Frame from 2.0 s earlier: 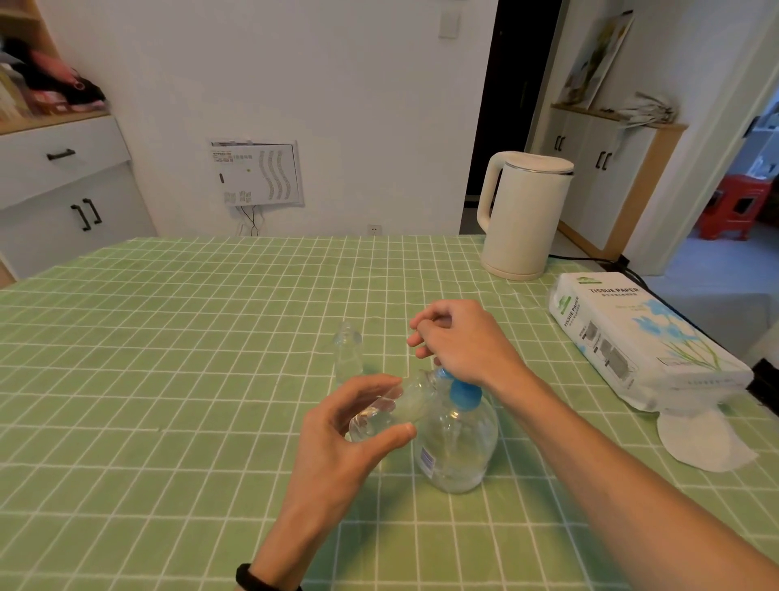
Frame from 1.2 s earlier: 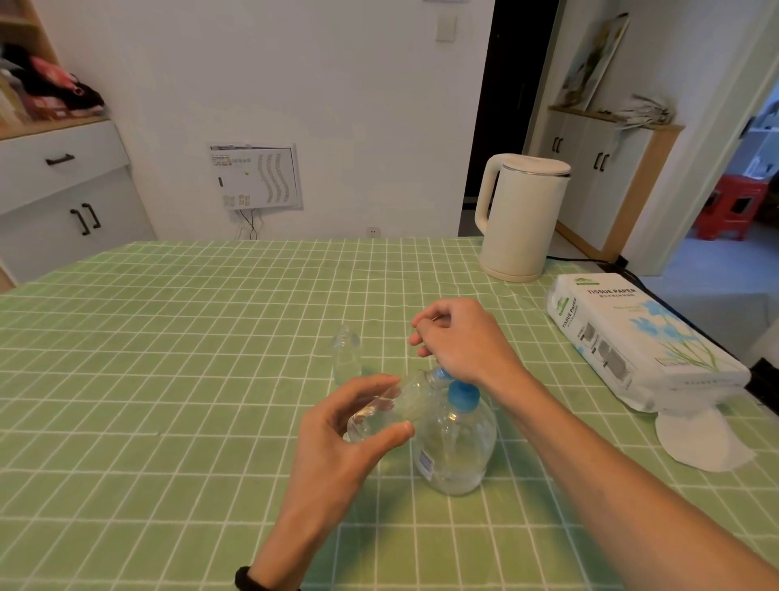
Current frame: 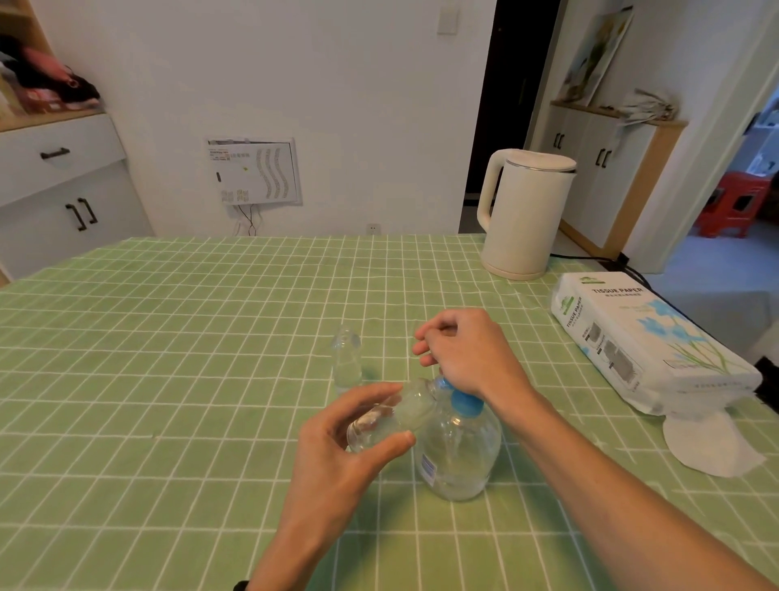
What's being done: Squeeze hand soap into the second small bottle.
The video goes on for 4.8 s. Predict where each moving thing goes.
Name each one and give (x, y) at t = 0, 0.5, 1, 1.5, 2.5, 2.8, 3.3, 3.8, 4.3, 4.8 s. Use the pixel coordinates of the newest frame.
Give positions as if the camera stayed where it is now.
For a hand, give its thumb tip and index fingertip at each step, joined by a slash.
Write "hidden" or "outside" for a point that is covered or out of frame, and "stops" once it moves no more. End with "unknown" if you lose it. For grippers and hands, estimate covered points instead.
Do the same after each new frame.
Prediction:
right hand: (429, 329)/(413, 340) (431, 317)/(417, 330) (429, 324)/(414, 339) (431, 328)/(413, 338) (428, 328)/(413, 343) (424, 320)/(414, 335) (430, 325)/(412, 334) (435, 334)/(412, 338) (429, 316)/(412, 319) (429, 327)/(412, 332)

